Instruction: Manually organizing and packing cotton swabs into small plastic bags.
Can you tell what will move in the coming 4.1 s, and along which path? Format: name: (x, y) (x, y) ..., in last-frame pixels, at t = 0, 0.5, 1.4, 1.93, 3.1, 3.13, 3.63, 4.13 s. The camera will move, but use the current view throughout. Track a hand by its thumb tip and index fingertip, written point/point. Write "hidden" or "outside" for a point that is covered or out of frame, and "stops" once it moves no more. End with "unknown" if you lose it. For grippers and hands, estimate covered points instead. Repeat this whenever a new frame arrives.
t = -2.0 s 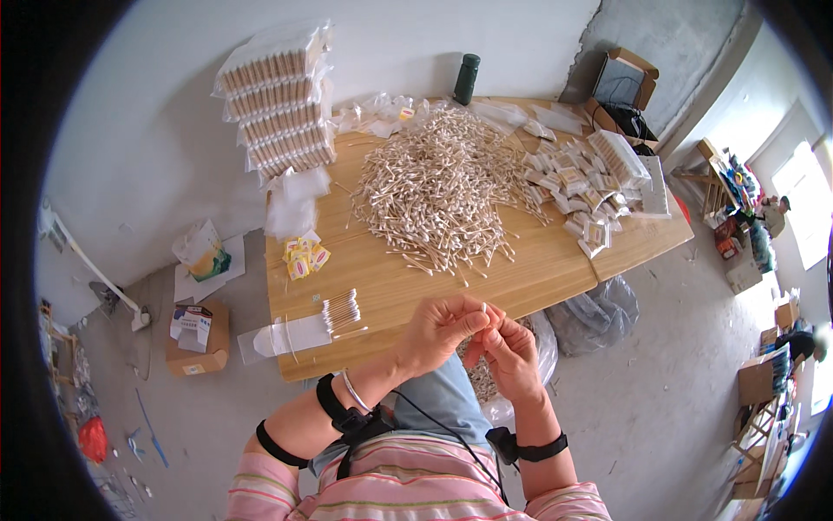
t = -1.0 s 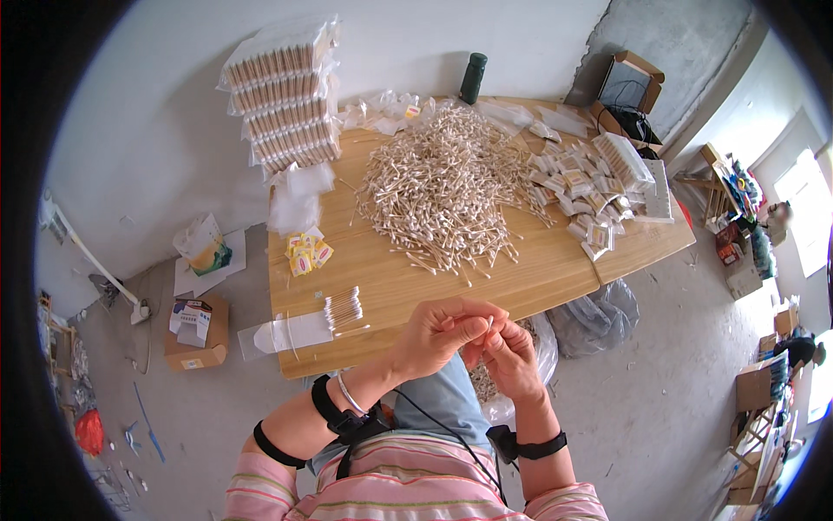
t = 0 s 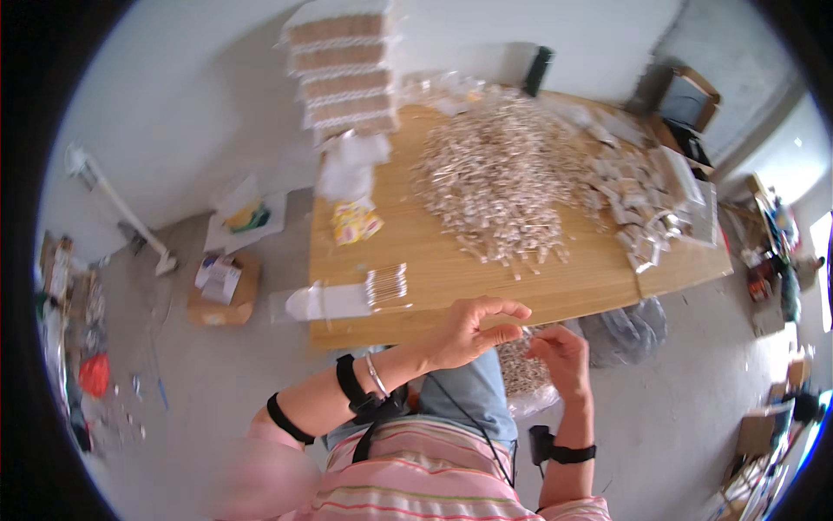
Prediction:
left hand: (516, 331)/(523, 314) (391, 314)/(371, 262) (362, 281)/(363, 265) (350, 269)/(357, 253) (339, 279)/(349, 262) (341, 279)/(350, 262) (348, 277)/(353, 262) (384, 291)/(384, 281)
right hand: (533, 343)/(531, 341) (475, 326)/(483, 302) (400, 292)/(414, 256) (400, 268)/(401, 241) (404, 295)/(398, 288) (403, 296)/(398, 289) (403, 296)/(399, 290) (391, 297)/(392, 292)

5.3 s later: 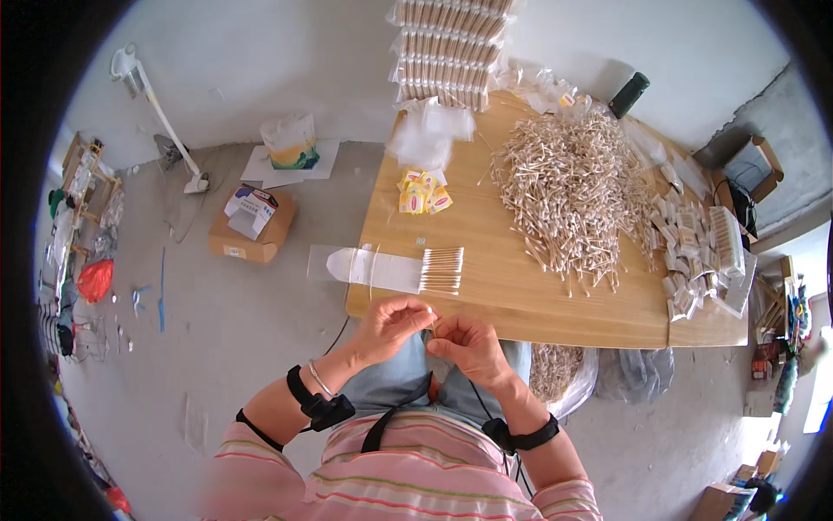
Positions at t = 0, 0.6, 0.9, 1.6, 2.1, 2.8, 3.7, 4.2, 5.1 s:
left hand: (428, 317)/(435, 316) (307, 327)/(305, 324) (351, 302)/(355, 282) (427, 263)/(420, 239) (420, 252)/(417, 235) (410, 250)/(420, 234) (408, 255)/(414, 235) (407, 252)/(417, 235) (411, 247)/(418, 231)
right hand: (436, 336)/(430, 339) (451, 300)/(454, 300) (450, 284)/(450, 272) (425, 309)/(440, 266) (465, 262)/(481, 240) (469, 257)/(472, 237) (447, 293)/(462, 253) (462, 262)/(470, 239) (422, 305)/(448, 258)

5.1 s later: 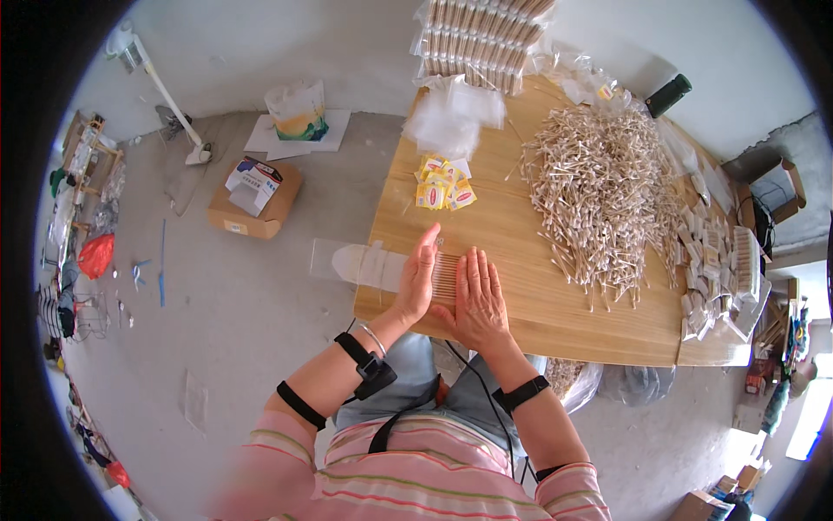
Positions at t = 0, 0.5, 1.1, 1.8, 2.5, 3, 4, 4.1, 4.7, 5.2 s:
left hand: (427, 249)/(435, 226) (441, 334)/(442, 291) (441, 339)/(444, 293) (453, 331)/(441, 281) (460, 327)/(443, 274) (461, 320)/(444, 272) (463, 307)/(445, 260) (464, 306)/(444, 259) (445, 262)/(442, 244) (437, 261)/(434, 240)

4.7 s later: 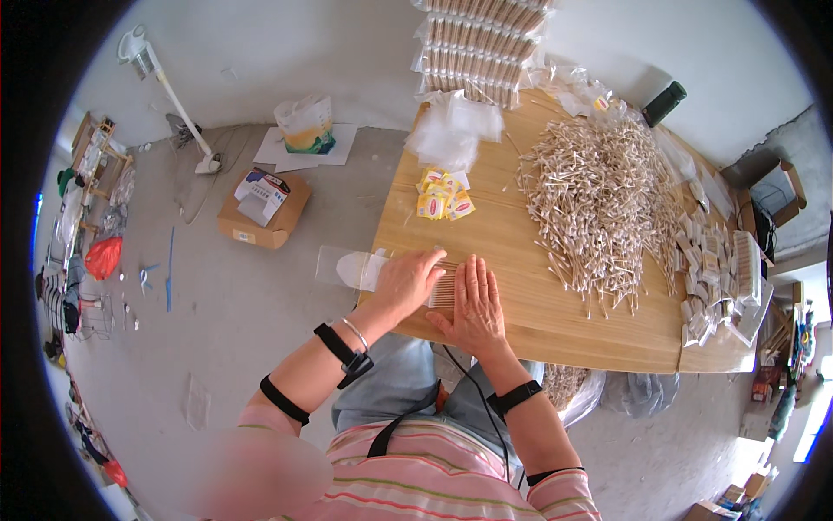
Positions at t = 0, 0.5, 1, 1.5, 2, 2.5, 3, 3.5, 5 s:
row of cotton swabs: (446, 287) (446, 290) (443, 290) (438, 288) (425, 285) (398, 276) (395, 279) (393, 281) (365, 275)
left hand: (445, 270)/(442, 253) (437, 270)/(434, 249) (426, 275)/(434, 251) (425, 269)/(436, 247) (413, 263)/(423, 243) (379, 257)/(392, 238) (375, 255)/(389, 235) unknown
right hand: (430, 313)/(464, 265) (431, 313)/(466, 268) (432, 317)/(460, 276) (428, 305)/(458, 272) (414, 302)/(444, 268) unknown

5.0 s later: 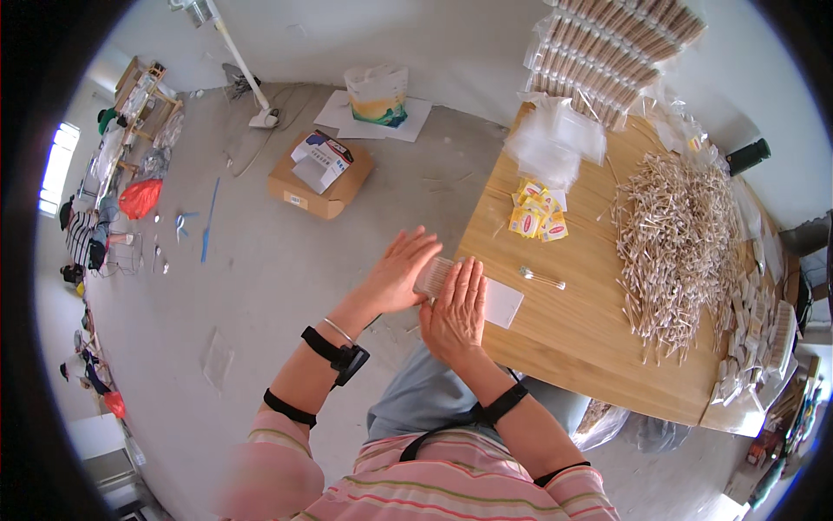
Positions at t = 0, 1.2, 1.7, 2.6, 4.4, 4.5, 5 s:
yellow paper label: hidden hidden hidden (533, 220) (448, 281) (442, 279) (434, 278)
left hand: (423, 293)/(439, 249) (429, 252)/(431, 258) stops
right hand: (427, 303)/(459, 266) (436, 309)/(470, 267) (497, 259)/(517, 230) (525, 229)/(544, 217) (460, 271)/(463, 276) (457, 271)/(460, 275) (464, 275)/(469, 271)

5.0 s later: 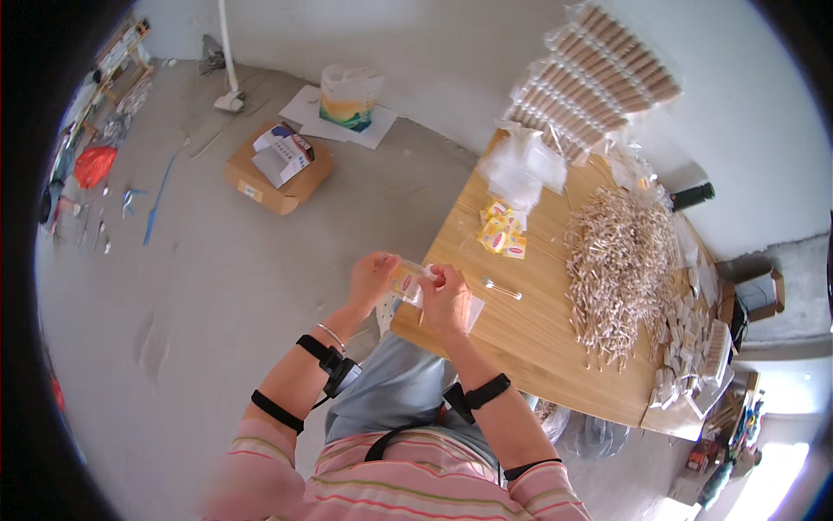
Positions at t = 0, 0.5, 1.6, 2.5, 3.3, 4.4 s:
small bunch of cotton swabs: (502, 289) (514, 303) (526, 324) (535, 309) (530, 315) (534, 319)
left hand: (396, 260)/(397, 264) (489, 308)/(499, 293) (514, 328)/(524, 323) (516, 320)/(529, 295) (518, 318)/(524, 289) (523, 320)/(526, 315)
right hand: (428, 281)/(432, 278) (515, 311)/(521, 304) (568, 325)/(578, 320) (534, 317)/(543, 300) (553, 317)/(563, 307) (549, 314)/(554, 303)

